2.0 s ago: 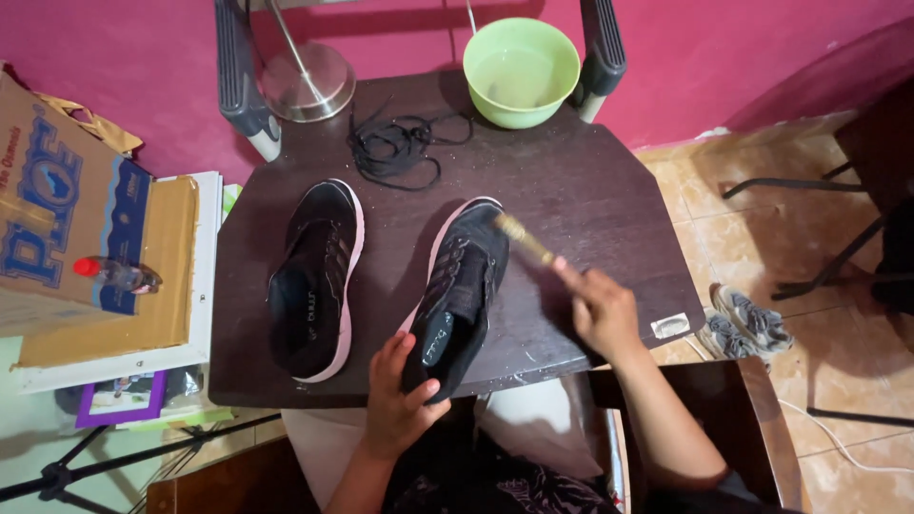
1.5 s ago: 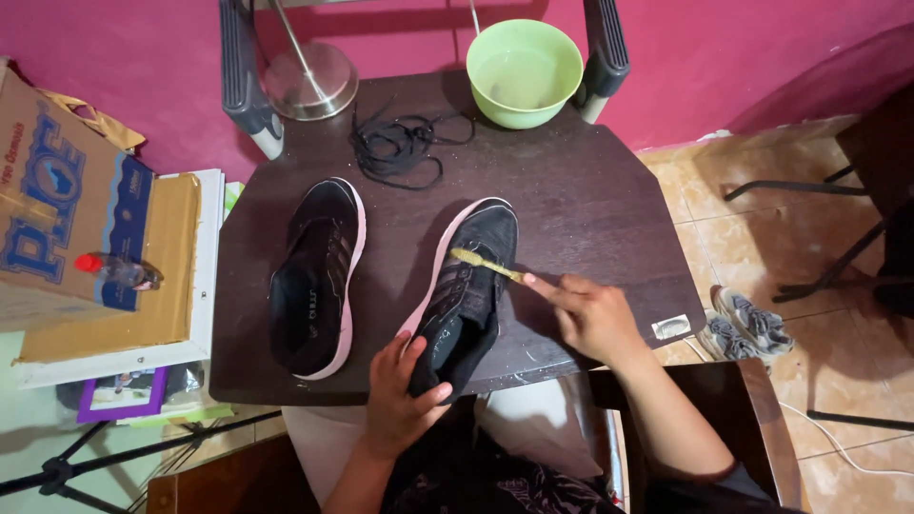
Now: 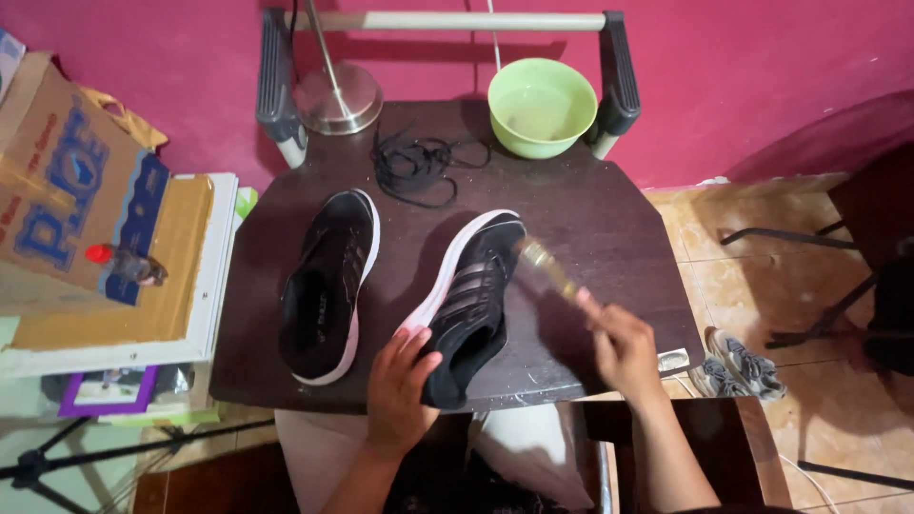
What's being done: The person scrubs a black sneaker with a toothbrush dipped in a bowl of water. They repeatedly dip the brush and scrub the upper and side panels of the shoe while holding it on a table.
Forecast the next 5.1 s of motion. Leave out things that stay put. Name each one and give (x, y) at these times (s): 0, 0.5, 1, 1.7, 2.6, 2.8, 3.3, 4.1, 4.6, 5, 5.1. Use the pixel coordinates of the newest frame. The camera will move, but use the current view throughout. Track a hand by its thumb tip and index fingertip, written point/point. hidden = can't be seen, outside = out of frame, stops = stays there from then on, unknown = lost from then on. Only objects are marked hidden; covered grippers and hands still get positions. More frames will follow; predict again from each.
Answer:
black sneaker with white sole: (466, 304) (469, 309) (471, 308) (477, 307) (465, 302) (461, 287) (454, 283) (446, 276) (456, 285) stops
yellow toothbrush: (563, 281) (553, 311) (544, 332) (499, 372) (542, 331) (536, 331) (515, 335) (522, 357) (547, 302) (515, 322) (497, 347)
left hand: (424, 372)/(436, 357) (412, 381)/(450, 373) (449, 369)/(457, 375) (448, 367)/(466, 374) (411, 369)/(434, 370) (416, 368)/(432, 351) (438, 348)/(418, 339) (455, 345)/(399, 326) (453, 352)/(398, 325) stops
right hand: (601, 324)/(583, 294) (605, 357)/(576, 320) (597, 364)/(554, 347) (569, 415)/(522, 376) (580, 376)/(557, 353) (575, 369)/(558, 346) (551, 362)/(539, 370) (561, 379)/(539, 369) (580, 345)/(565, 321) (548, 361)/(535, 340) (531, 375)/(511, 376)

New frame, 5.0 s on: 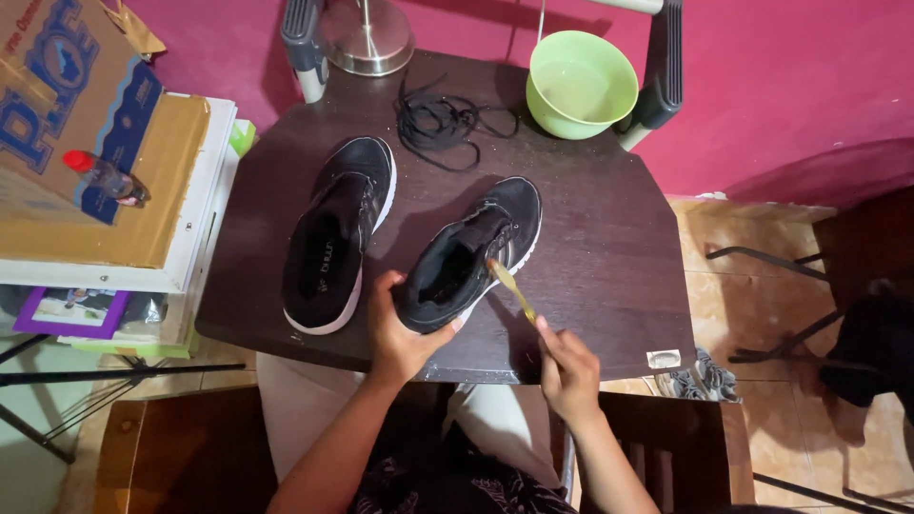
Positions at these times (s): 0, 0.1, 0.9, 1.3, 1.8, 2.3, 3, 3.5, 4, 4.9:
black sneaker with white sole: (471, 254) (469, 253) (469, 254) (480, 263) (481, 261) (483, 246) (497, 239) (493, 245) (485, 249) (491, 244)
yellow toothbrush: (523, 301) (499, 323) (532, 291) (577, 269) (536, 271) (655, 157) (656, 65) (628, 68) (634, 67) (635, 57)
left hand: (457, 318)/(403, 282) (456, 318)/(402, 280) (454, 321)/(396, 275) (459, 327)/(420, 296) (455, 325)/(427, 303) (469, 317)/(418, 278) (483, 316)/(440, 265) (479, 323)/(440, 273) (426, 284)/(430, 278) (480, 324)/(435, 274)
right hand: (549, 344)/(542, 323) (530, 356)/(510, 354) (554, 332)/(546, 310) (591, 310)/(589, 282) (570, 305)/(552, 282) (665, 202)/(678, 176) (670, 65)/(675, 62) (628, 58)/(637, 70) (642, 75)/(643, 48) (645, 45)/(648, 45)

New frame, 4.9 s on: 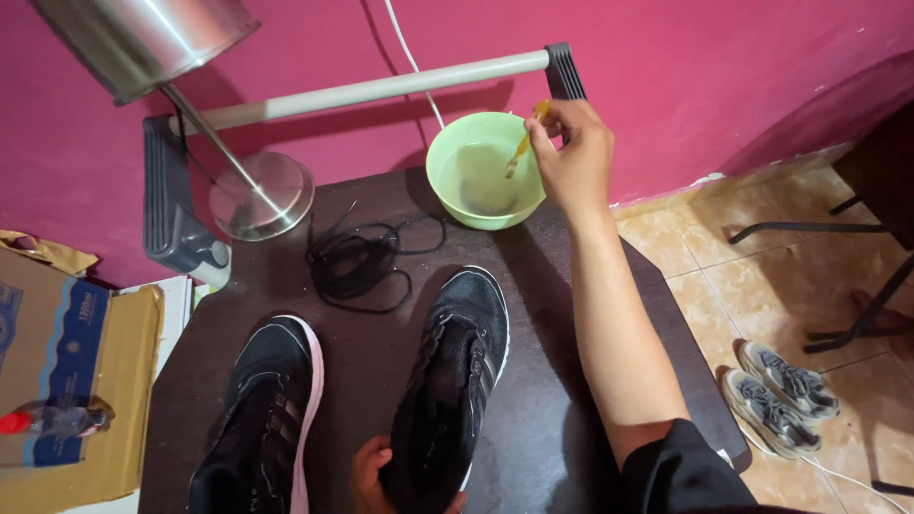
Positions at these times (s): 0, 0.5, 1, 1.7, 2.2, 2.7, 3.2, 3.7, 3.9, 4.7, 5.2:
yellow toothbrush: (527, 138) (544, 124) (555, 119) (533, 142) (532, 142) (526, 147) (524, 157) (561, 158) (561, 177) (558, 187) (545, 201)
left hand: (465, 495)/(389, 456) (465, 495)/(392, 453) (464, 496)/(389, 454) (463, 495)/(387, 451) (462, 495)/(385, 444) (463, 497)/(386, 436) (463, 493)/(387, 437) (464, 488)/(388, 431) (462, 488)/(388, 433) stops
right hand: (533, 123)/(535, 123) (561, 111)/(558, 101) (571, 102)/(574, 88) (549, 126)/(541, 122) (543, 136)/(537, 136) (538, 141)/(532, 141) (540, 147)/(531, 149) (594, 157)/(597, 145) (600, 193)/(606, 179) (592, 219)/(591, 207) (575, 228)/(572, 218)

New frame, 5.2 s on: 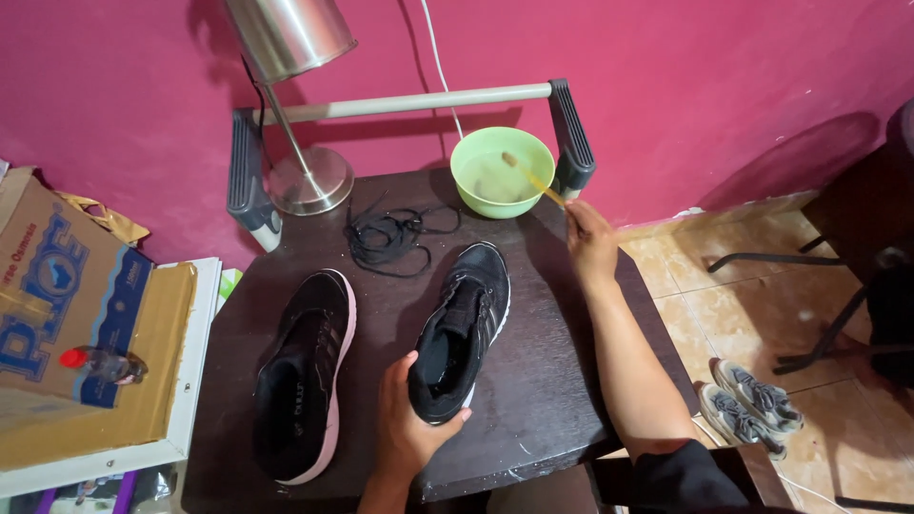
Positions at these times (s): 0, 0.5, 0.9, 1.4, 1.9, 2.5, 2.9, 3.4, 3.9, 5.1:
black sneaker with white sole: (460, 331) (459, 330) (459, 332) (460, 330) (455, 329) (440, 340) (441, 343) (429, 368) stops
yellow toothbrush: (546, 188) (545, 188) (528, 192) (538, 195) (558, 177) (522, 345) (534, 323) (522, 366) (481, 389) (509, 363)
left hand: (465, 410)/(413, 357) (463, 412)/(404, 352) (462, 411)/(408, 356) (463, 410)/(406, 356) (462, 408)/(394, 351) (417, 394)/(371, 359) (422, 400)/(373, 362) (404, 433)/(350, 380) (394, 434)/(354, 381) (402, 439)/(359, 384)
right hand: (567, 211)/(566, 203) (576, 206)/(573, 207) (563, 213)/(563, 216) (563, 212)/(551, 211) (569, 203)/(567, 192) (558, 393)/(541, 358) (565, 381)/(544, 336) (575, 405)/(560, 403) (520, 420)/(533, 447) (554, 402)/(527, 368)

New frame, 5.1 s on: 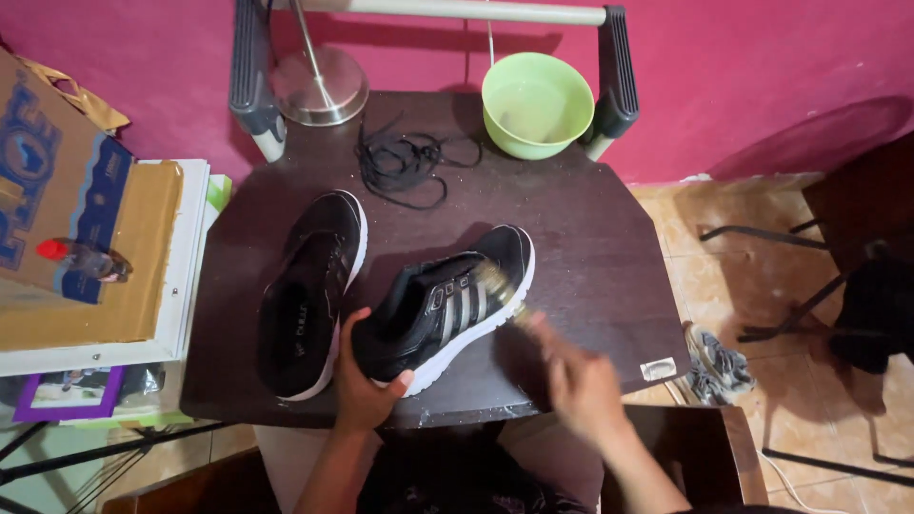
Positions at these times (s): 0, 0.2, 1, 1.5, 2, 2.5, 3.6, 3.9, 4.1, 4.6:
black sneaker with white sole: (443, 308) (445, 310) (443, 319) (449, 322) (454, 325) (454, 325) (471, 335) stops
yellow toothbrush: (521, 310) (520, 334) (563, 316) (552, 327) (565, 305) (549, 326) (521, 356) (546, 330) (535, 358) (553, 352)
left hand: (407, 371)/(366, 313) (407, 372)/(366, 314) (398, 373)/(365, 316) (399, 378)/(377, 322) (403, 383)/(390, 329) (403, 382)/(391, 333) (434, 413)/(455, 414) (437, 416)/(462, 420) (445, 411)/(467, 416) (432, 409)/(460, 416)
right hand: (561, 352)/(539, 317) (563, 360)/(541, 330) (595, 339)/(580, 318) (585, 349)/(565, 328) (597, 331)/(578, 327) (582, 350)/(560, 329) (573, 384)/(542, 366) (601, 369)/(584, 379) (596, 390)/(573, 394) (595, 381)/(577, 372)

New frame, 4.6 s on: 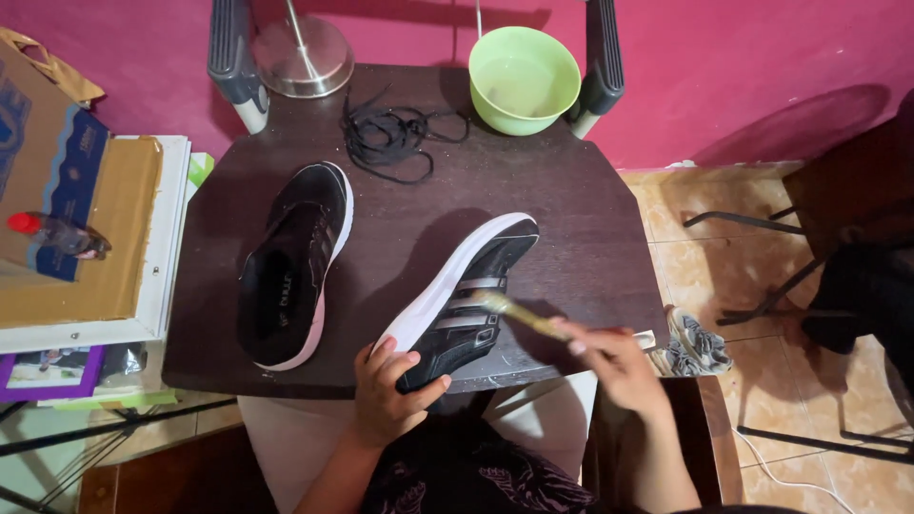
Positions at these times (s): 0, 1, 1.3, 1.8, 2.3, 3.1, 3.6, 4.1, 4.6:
black sneaker with white sole: (460, 301) (429, 281) (469, 264) (470, 274) (460, 257) (467, 245) stops
yellow toothbrush: (537, 321) (586, 238) (589, 278) (630, 307) (675, 295) (546, 324) (548, 330) (573, 316) (540, 334)
left hand: (418, 378)/(445, 383) (409, 359)/(383, 329) (522, 407)/(477, 331) (458, 334)/(492, 238) (432, 267)/(462, 226) (437, 238)/(469, 225) (430, 246)/(468, 222) (429, 264)/(462, 220) (428, 259)/(461, 216)
right hand: (578, 349)/(560, 340) (598, 277)/(597, 249) (593, 320)/(601, 284) (658, 346)/(659, 329) (710, 332)/(728, 325) (566, 353)/(556, 358) (574, 370)/(568, 379) (593, 356)/(605, 348) (563, 384)/(563, 394)

